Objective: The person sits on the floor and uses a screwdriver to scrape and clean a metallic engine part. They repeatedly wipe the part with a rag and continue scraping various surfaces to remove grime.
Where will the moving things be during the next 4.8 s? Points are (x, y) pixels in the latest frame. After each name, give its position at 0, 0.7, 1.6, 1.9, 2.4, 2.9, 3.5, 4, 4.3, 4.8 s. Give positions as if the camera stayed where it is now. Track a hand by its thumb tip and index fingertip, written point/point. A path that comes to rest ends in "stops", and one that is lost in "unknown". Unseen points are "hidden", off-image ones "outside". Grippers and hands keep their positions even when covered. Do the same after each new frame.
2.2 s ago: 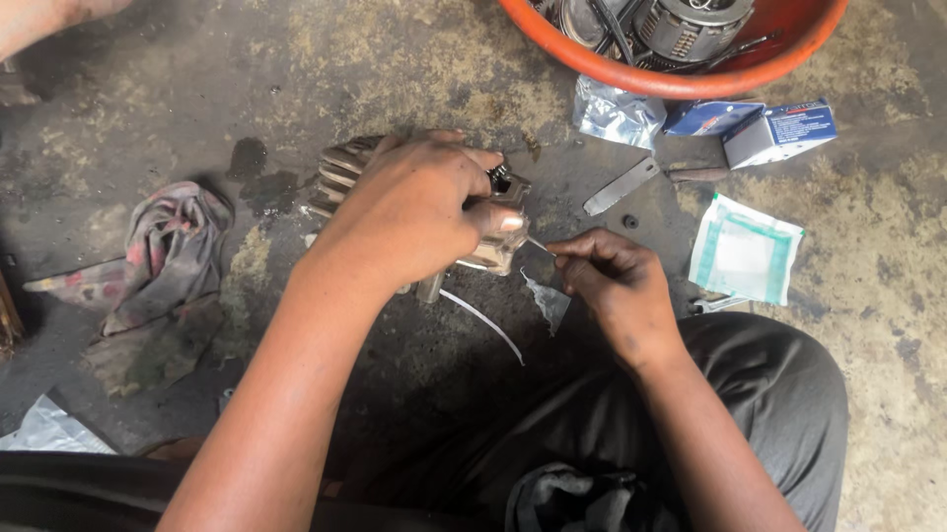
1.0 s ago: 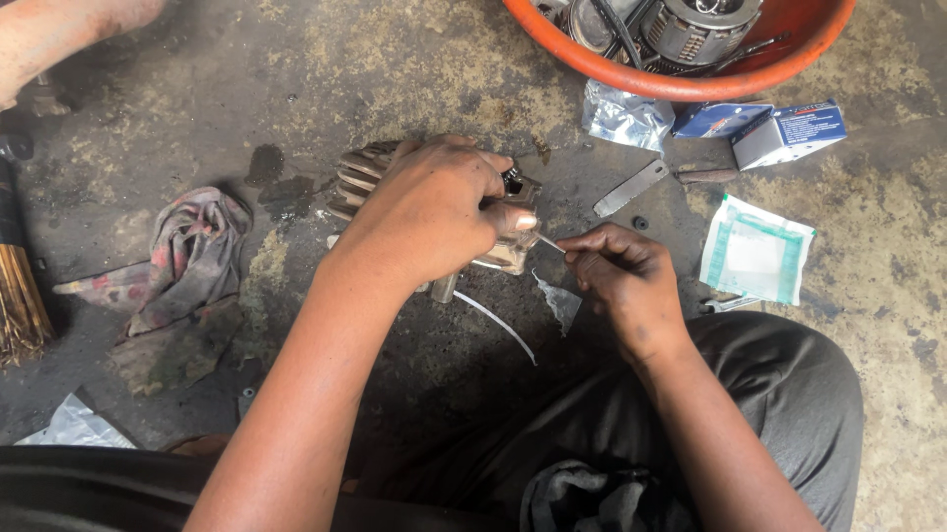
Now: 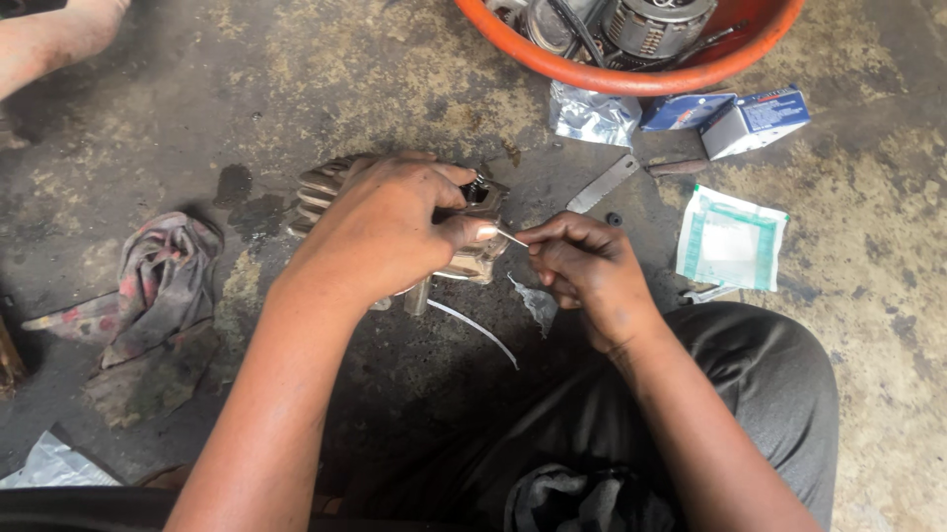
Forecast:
metal engine cylinder head: (405, 229) (408, 228) (404, 224) (405, 224) (411, 214) (376, 230) (329, 214) (338, 226) (351, 231) (347, 237)
green-handled screwdriver: (524, 245) (523, 235) (525, 239) (523, 241) (520, 243) (507, 218) (468, 246) (432, 274) (427, 269) (431, 282)
left hand: (487, 231)/(464, 210) (496, 234)/(471, 200) (489, 228)/(468, 207) (485, 236)/(471, 206) (483, 257)/(474, 230) (361, 230)/(349, 190) (256, 217)/(265, 174) (308, 237)/(301, 200) (328, 239)/(317, 206) (335, 237)/(321, 209)
right hand: (544, 253)/(526, 242) (534, 242)/(520, 233) (542, 243)/(524, 236) (541, 249)/(523, 242) (534, 245)/(517, 239) (515, 233)/(506, 216) (453, 252)/(452, 232) (421, 280)/(411, 259) (411, 269)/(404, 251) (414, 279)/(404, 262)

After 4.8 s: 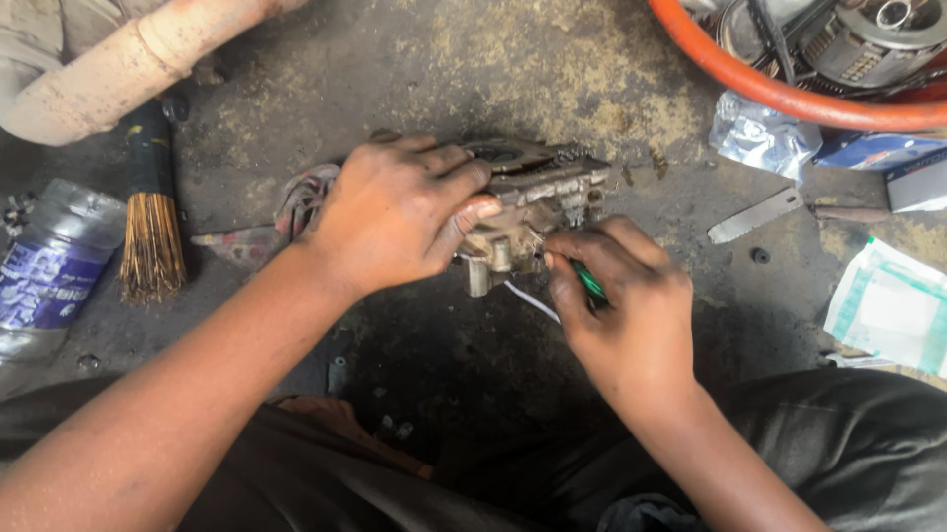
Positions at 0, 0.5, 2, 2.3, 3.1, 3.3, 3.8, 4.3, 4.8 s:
green-handled screwdriver: (577, 269) (561, 243) (601, 262) (591, 249) stops
left hand: (490, 204)/(482, 175) (489, 209)/(483, 179) (489, 207)/(496, 167) (491, 209)/(501, 169) (495, 208)/(495, 177) (491, 211)/(494, 178) (495, 210)/(501, 173) (515, 215)/(490, 190) (518, 220)/(488, 191)
right hand: (559, 263)/(554, 242) (572, 273)/(564, 246) (578, 264)/(575, 249) (583, 249)/(582, 239) (580, 252)/(573, 238) (577, 256)/(572, 240) (581, 254)/(576, 238) (580, 255)/(578, 236) (582, 248)/(581, 226)

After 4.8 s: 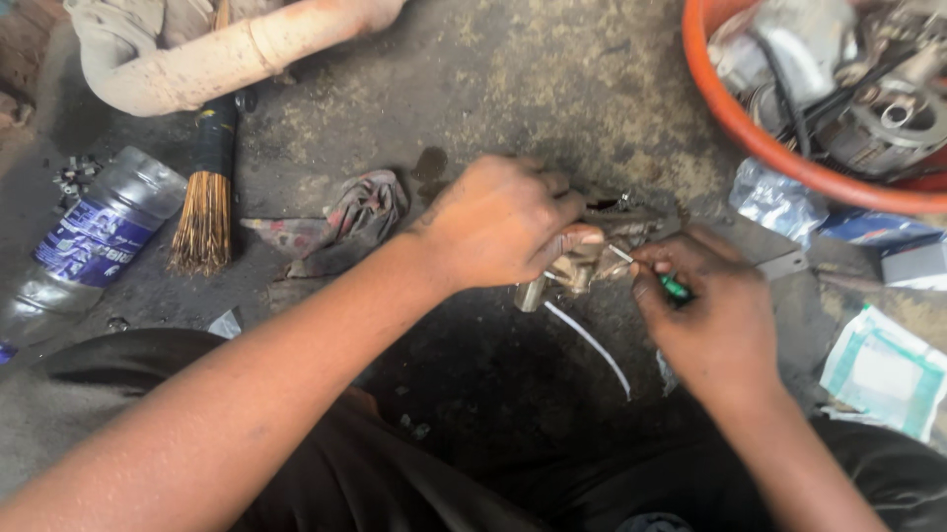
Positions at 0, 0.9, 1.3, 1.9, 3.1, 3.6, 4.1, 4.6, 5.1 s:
metal engine cylinder head: (567, 236) (585, 231) (579, 231) (572, 231) (558, 223) (568, 225) (557, 220) stops
green-handled screwdriver: (654, 275) (664, 282) (660, 276) (664, 278) (666, 283) (667, 272) (652, 246) (625, 274) (606, 263)
left hand: (589, 244)/(559, 216) (604, 244)/(583, 211) (595, 246)/(570, 216) (599, 247)/(573, 220) (565, 239)/(555, 224) (572, 238)/(561, 208) (555, 234)/(542, 207) (558, 236)/(542, 209) (548, 231)/(550, 203)
right hand: (641, 275)/(643, 255) (648, 281)/(645, 263) (644, 274)/(646, 258) (642, 275)/(646, 259) (645, 287)/(648, 278) (649, 279)/(647, 255) (651, 259)/(660, 235) (635, 300)/(620, 272) (616, 293)/(609, 271)

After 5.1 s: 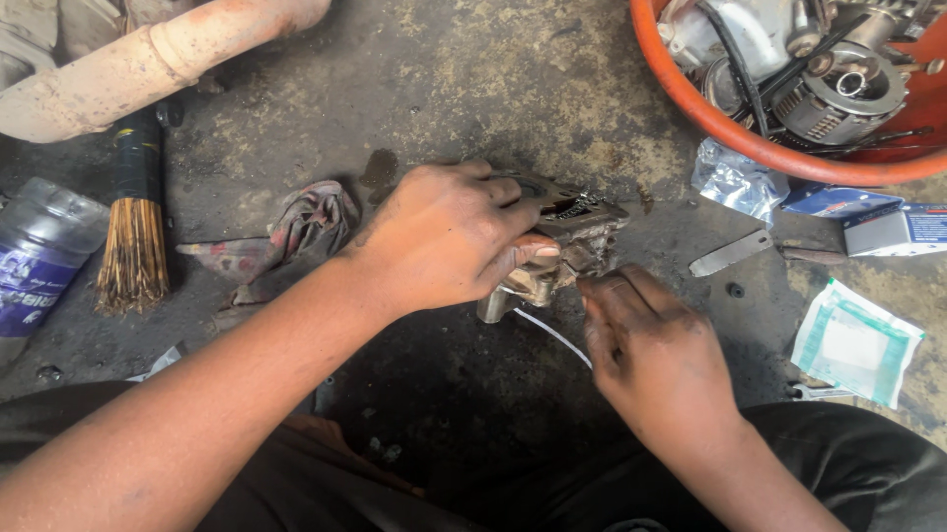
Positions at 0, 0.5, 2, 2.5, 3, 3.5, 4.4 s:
green-handled screwdriver: (583, 281) (604, 306) (617, 319) (611, 318) (616, 310) (617, 306) (615, 270)
right hand: (596, 313)/(587, 290) (596, 310)/(592, 293) (594, 311)/(586, 291) (589, 313)/(581, 293) (598, 305)/(590, 285) (601, 301)/(591, 285) (625, 291)/(613, 263)

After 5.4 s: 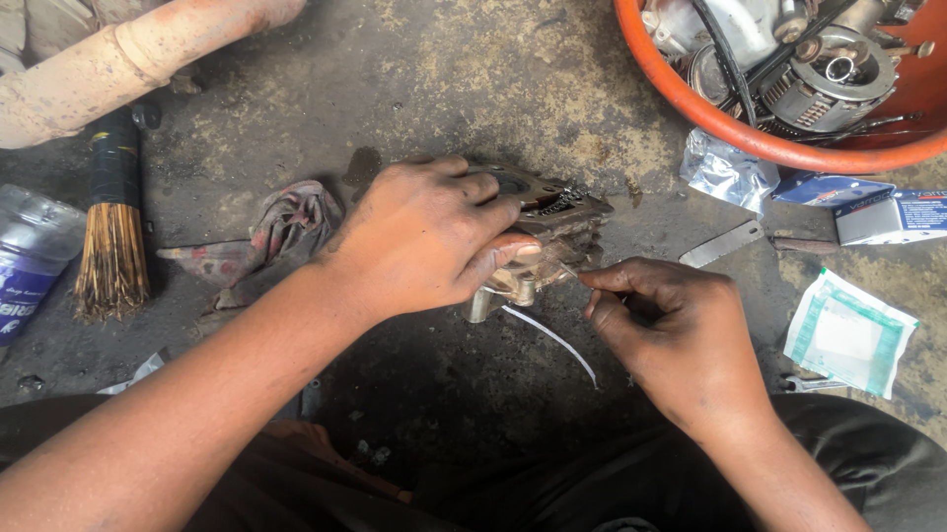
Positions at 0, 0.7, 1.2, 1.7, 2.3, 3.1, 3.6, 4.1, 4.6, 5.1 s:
metal engine cylinder head: (515, 233) (519, 231) (514, 227) (503, 241) (487, 232) (486, 233) (467, 245) (514, 244) (521, 242) (525, 240)
green-handled screwdriver: (595, 284) (605, 273) (602, 265) (633, 266) (665, 266) (642, 339) stops
grey and black rag: (627, 525) (627, 525) (627, 525) (627, 525) (627, 525) (627, 525) outside (527, 267) (510, 291) (546, 260)
left hand: (519, 251)/(489, 225) (514, 243)/(495, 214) (500, 238)/(492, 206) (484, 225)/(477, 194) (458, 212)/(447, 189) (445, 207)/(434, 199) (445, 226)/(426, 210) (498, 222)/(478, 209) (501, 221)/(482, 203) (497, 218)/(478, 197)
right hand: (601, 307)/(594, 281) (610, 292)/(597, 276) (616, 289)/(600, 268) (560, 319)/(544, 315) (667, 273)/(655, 251) (630, 400)/(624, 336) (671, 421)/(665, 390) (527, 273)/(546, 250) (541, 293)/(540, 256) (549, 341)/(547, 289)

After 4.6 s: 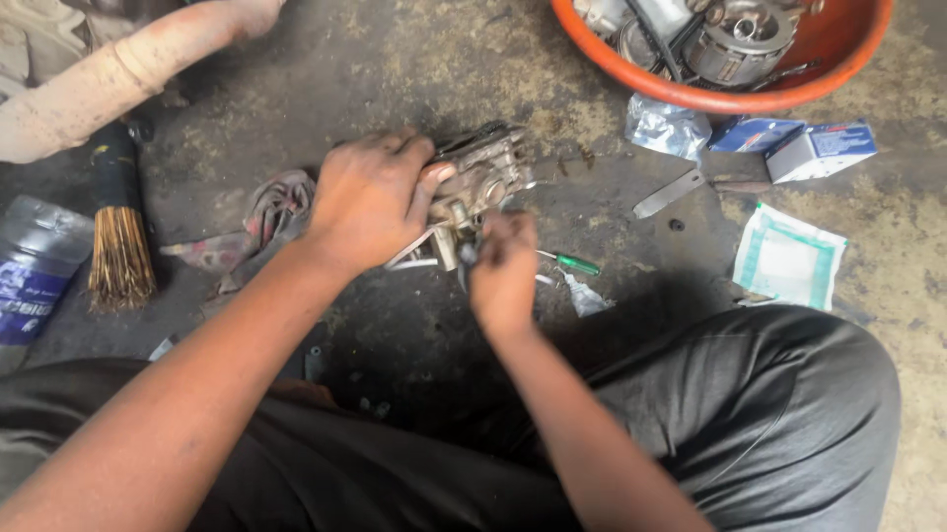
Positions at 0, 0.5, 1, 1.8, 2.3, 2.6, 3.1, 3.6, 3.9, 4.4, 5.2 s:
metal engine cylinder head: (459, 189) (460, 185) (447, 185) (453, 189) (453, 178) (450, 183) (446, 180) (439, 189) (452, 200) (462, 198) (471, 194)
grey and black rag: (473, 259) (504, 229) (475, 295) (453, 267) (450, 237) (520, 288) (616, 234) (492, 136) (611, 190) (589, 176) (597, 184)
left hand: (439, 170)/(424, 160) (433, 165)/(419, 153) (426, 161)/(413, 158) (437, 168)/(421, 154) (440, 154)/(421, 143) (428, 155)/(414, 152) (416, 160)/(409, 153) (443, 171)/(420, 155) (439, 172)/(438, 147) (469, 173)/(455, 150) (457, 172)/(458, 160)
right hand: (492, 247)/(488, 214) (505, 290)/(499, 245) (483, 277)/(479, 256) (453, 257)/(465, 219) (459, 283)/(457, 226) (519, 283)/(509, 252) (670, 184)/(656, 171) (499, 170)/(491, 135) (663, 102)/(648, 109) (608, 182)/(594, 150) (655, 149)/(635, 153)

